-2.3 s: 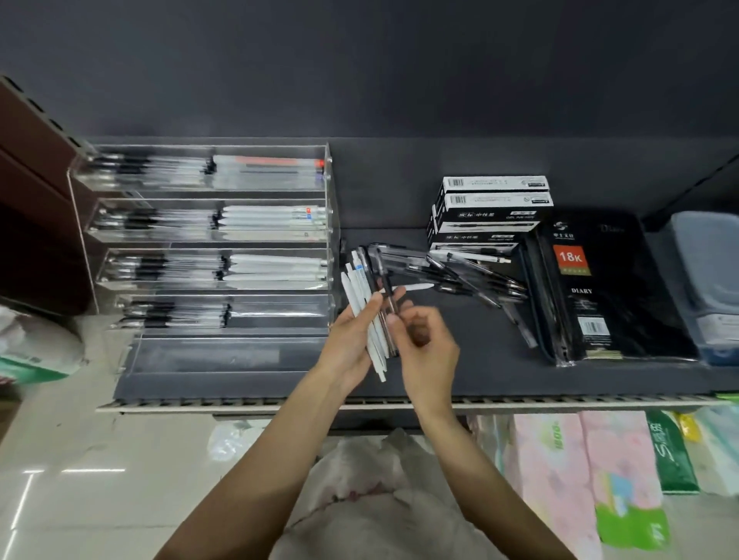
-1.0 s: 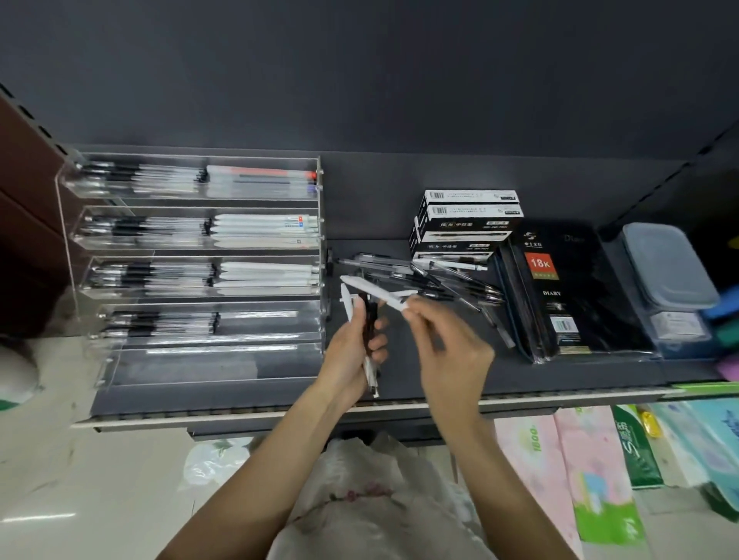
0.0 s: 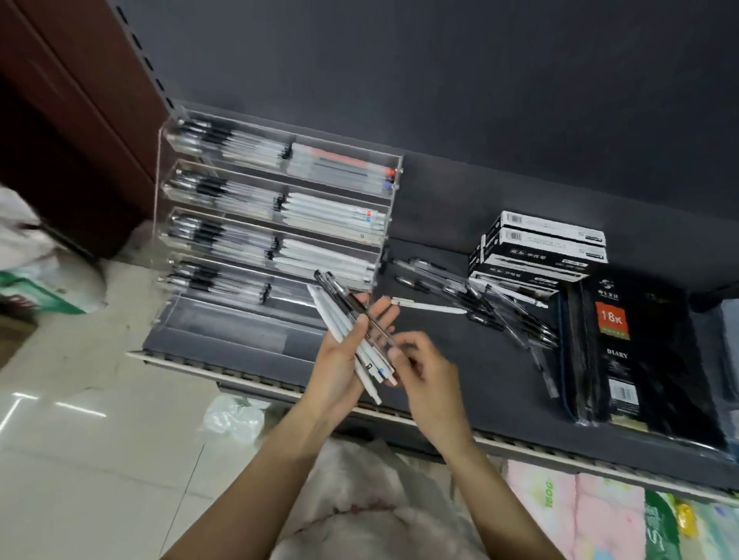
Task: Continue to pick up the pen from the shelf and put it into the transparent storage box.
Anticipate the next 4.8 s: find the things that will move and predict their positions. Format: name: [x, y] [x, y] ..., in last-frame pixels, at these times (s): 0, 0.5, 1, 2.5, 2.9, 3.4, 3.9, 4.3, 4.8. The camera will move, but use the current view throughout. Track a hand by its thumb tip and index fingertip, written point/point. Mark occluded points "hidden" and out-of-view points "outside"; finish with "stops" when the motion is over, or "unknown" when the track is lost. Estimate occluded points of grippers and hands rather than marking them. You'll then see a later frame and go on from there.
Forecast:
clear pen with black cap: [359, 311] [230, 301] [170, 276] hidden hidden hidden hidden hidden hidden
clear pen with black cap: [345, 309] [228, 309] [158, 294] [217, 301] [211, 273] [204, 270] [215, 269] stops
white retractable pen: [356, 333] [240, 334] [167, 315] [218, 320] [170, 333] [166, 340] [181, 320] [298, 267] [324, 257]
white retractable pen: [345, 345] [227, 342] [152, 326] [205, 335] [160, 347] [156, 354] [175, 335] [221, 335] [231, 334]
white pen with blue label: [350, 334] [228, 332] [150, 314] [203, 318] [153, 335] [148, 343] [168, 324] [218, 321] [227, 320]
left hand: [365, 314]/[376, 295] [241, 310]/[256, 287] [169, 295]/[182, 274] [221, 300]/[237, 272] [174, 310]/[172, 293] [169, 320]/[169, 302] [178, 297]/[194, 274] [222, 294]/[257, 287] [240, 297]/[269, 308]
right hand: [392, 348]/[390, 343] [255, 338]/[258, 327] [195, 300]/[198, 294] [228, 317]/[228, 310] [258, 290]/[241, 281] [249, 285]/[234, 288] [194, 322]/[196, 318] [319, 277]/[318, 275] [375, 278]/[352, 270]

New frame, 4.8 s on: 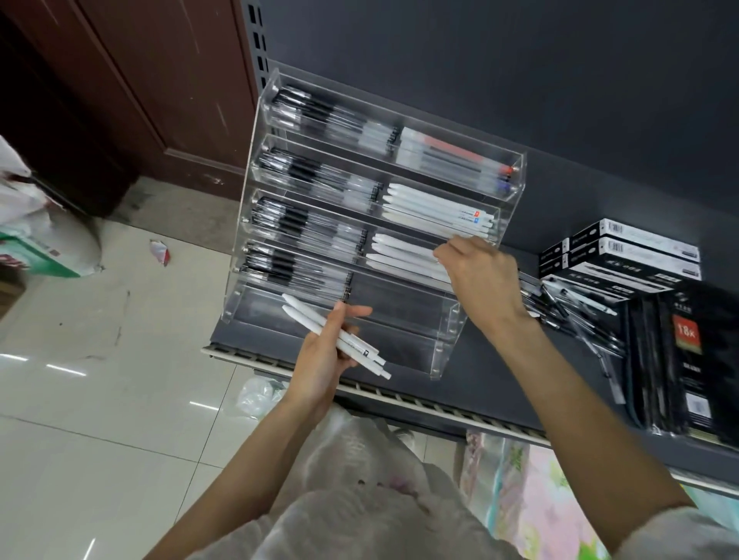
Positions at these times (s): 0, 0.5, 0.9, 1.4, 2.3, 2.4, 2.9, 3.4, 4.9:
white retractable pen: [335, 342] [342, 336] [351, 324] [428, 243] [406, 263] [396, 297] [401, 309] [406, 320] [406, 320]
white pen with blue label: [330, 327] [339, 325] [351, 311] [354, 334] [355, 335] [354, 335] [369, 306] [412, 306] [404, 312]
left hand: [344, 302]/[375, 315] [357, 306]/[379, 310] [375, 299]/[387, 296] [370, 306]/[371, 313] [370, 311]/[372, 316] [368, 308]/[368, 316] [361, 285]/[369, 294] [388, 303]/[386, 303] [499, 313]/[502, 287]
right hand: [471, 283]/[450, 273] [446, 261]/[437, 259] [389, 324]/[387, 313] [467, 272]/[461, 268] [443, 268]/[445, 273] [430, 302]/[432, 305] [422, 310]/[409, 302] [476, 353]/[456, 337] [574, 351]/[593, 319]

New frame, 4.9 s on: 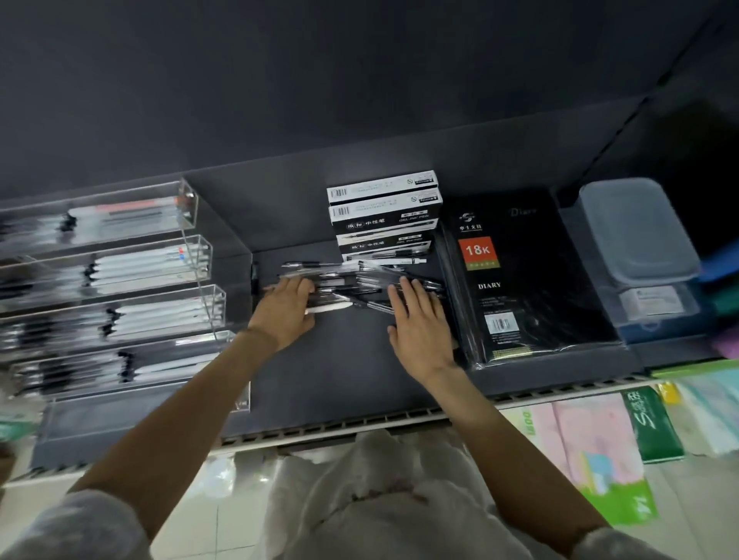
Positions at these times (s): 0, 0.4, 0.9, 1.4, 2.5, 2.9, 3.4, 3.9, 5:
white retractable pen: [321, 308] [322, 315] [295, 329] [297, 384] [252, 397] [239, 386] [156, 420] [31, 473] [20, 464]
clear pen with black cap: [309, 291] [308, 288] [336, 283] [331, 334] [343, 263] [240, 356] [156, 411] [13, 460] [55, 380]
clear pen with black cap: [314, 299] [316, 294] [321, 301] [312, 372] [259, 379] [237, 368] [141, 415] outside outside
left hand: [310, 313]/[308, 286] [307, 314]/[310, 287] [319, 308]/[327, 319] [323, 354]/[346, 347] [265, 366]/[276, 359] [230, 355]/[244, 329] [139, 395]/[149, 392] outside/[40, 457] outside/[19, 437]
right hand: [389, 319]/[394, 279] [390, 318]/[396, 279] [385, 311]/[391, 271] [327, 295]/[324, 271] [318, 273]/[329, 268] [263, 387]/[271, 391] [190, 443]/[198, 446] [46, 480]/[51, 480] [26, 454]/[26, 449]

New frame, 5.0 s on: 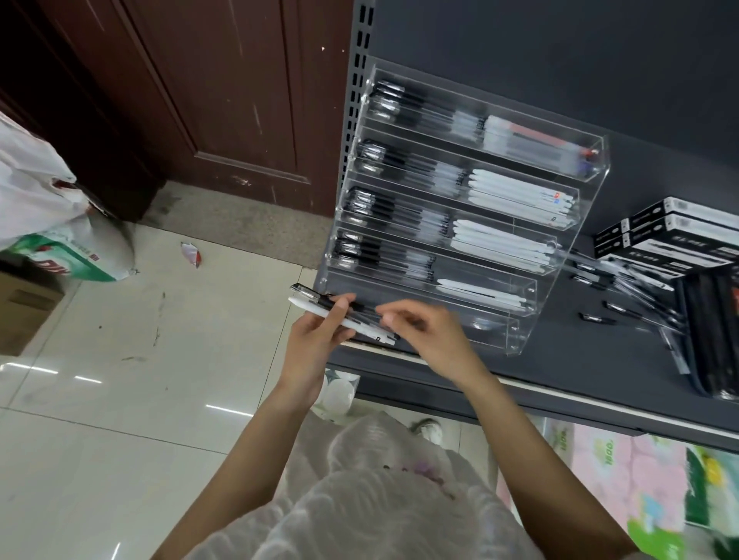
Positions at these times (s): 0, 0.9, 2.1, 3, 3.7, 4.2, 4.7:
white retractable pen: [341, 321] [322, 331] [485, 280] stops
clear pen with black cap: [341, 307] [368, 309] stops
frosted translucent pen: hidden hidden hidden [608, 265] [561, 273] [583, 301] [669, 349]
clear pen with black cap: hidden hidden hidden [624, 250] [593, 266] [632, 290] [724, 327]
clear pen with black cap: hidden hidden hidden [625, 262] [592, 272] [629, 295] [717, 336]
frosted translucent pen: hidden hidden hidden hidden [572, 263] [608, 284] [675, 328]
left hand: [345, 300]/[356, 297] [322, 310]/[334, 309] [452, 288]/[451, 263] [569, 321]/[586, 297] [569, 273]/[575, 251] [611, 301]/[604, 301] [698, 340]/[700, 328]
right hand: [385, 316]/[374, 311] [397, 313]/[381, 309] [544, 324]/[529, 306] [613, 325]/[605, 309] [631, 339]/[650, 303] [633, 339]/[646, 307] [692, 320]/[684, 300]

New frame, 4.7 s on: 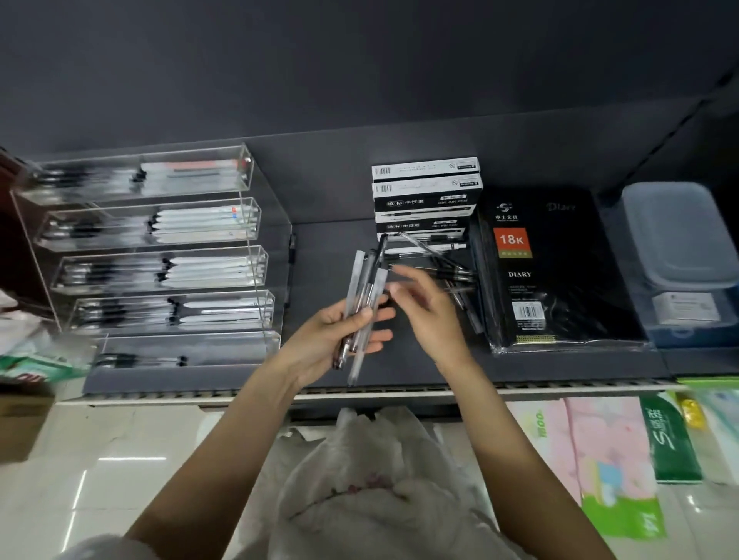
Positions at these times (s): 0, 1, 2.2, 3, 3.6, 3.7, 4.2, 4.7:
frosted translucent pen: [367, 326] [315, 353] [195, 333] [183, 314] [153, 327] [142, 320] [175, 170] [194, 169]
clear pen with black cap: [366, 294] [310, 303] [159, 311] [150, 303] [129, 328] [116, 320] [51, 286] [77, 278]
clear pen with black cap: [357, 307] [292, 317] [149, 319] [127, 310] [100, 336] [88, 329] [21, 296] [47, 284]
frosted translucent pen: [349, 306] [292, 326] [172, 336] [154, 325] [136, 350] [126, 346] [53, 308] [77, 296]
left hand: [373, 311]/[388, 296] [318, 338]/[331, 325] [190, 327]/[199, 308] [164, 313]/[184, 298] [145, 341]/[164, 320] [134, 336]/[154, 318] [69, 294]/[67, 288] [92, 276]/[89, 267]
right hand: [390, 288]/[389, 268] [316, 264]/[314, 256] [187, 336]/[192, 340] [174, 358]/[179, 347] [147, 357]/[147, 354] [138, 353]/[140, 349] [194, 180]/[192, 178] [208, 163]/[208, 155]

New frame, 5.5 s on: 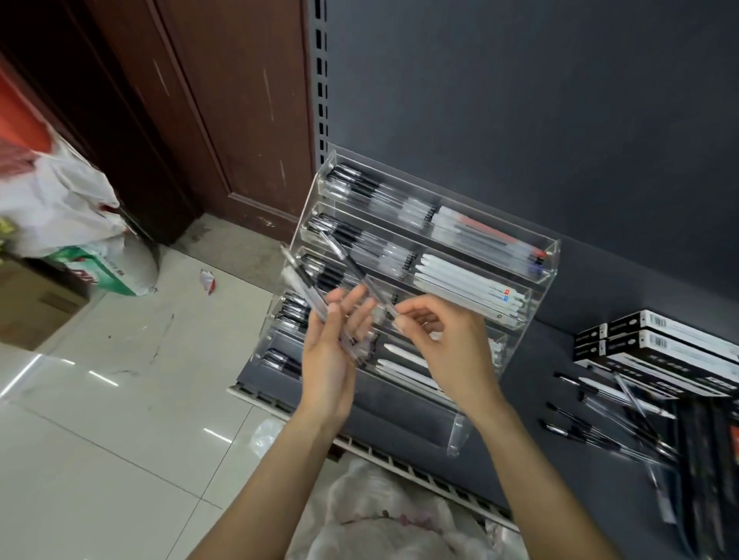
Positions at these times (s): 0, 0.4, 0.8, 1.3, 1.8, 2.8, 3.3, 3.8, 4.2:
clear pen with black cap: [361, 275] [316, 372] stops
clear pen with black cap: [315, 293] [231, 347] [250, 363] [288, 360] [315, 363] [324, 366] stops
frosted translucent pen: [321, 314] [238, 368] [247, 383] [288, 387] [264, 407] [503, 244] [487, 240] [497, 247] [514, 252]
left hand: [336, 302]/[349, 290] [242, 352]/[258, 347] [253, 366]/[270, 358] [289, 365]/[315, 356] [267, 383]/[289, 373] [445, 275]/[437, 241] [435, 235]/[442, 204] [446, 249]/[456, 217] [578, 442]/[589, 426]
right hand: [396, 320]/[395, 310] [360, 407]/[361, 402] [351, 398]/[346, 390] [305, 405]/[302, 392] [374, 411]/[362, 402] [551, 287]/[549, 280] [537, 259]/[529, 261] [543, 272]/[532, 248] [615, 471]/[609, 445]

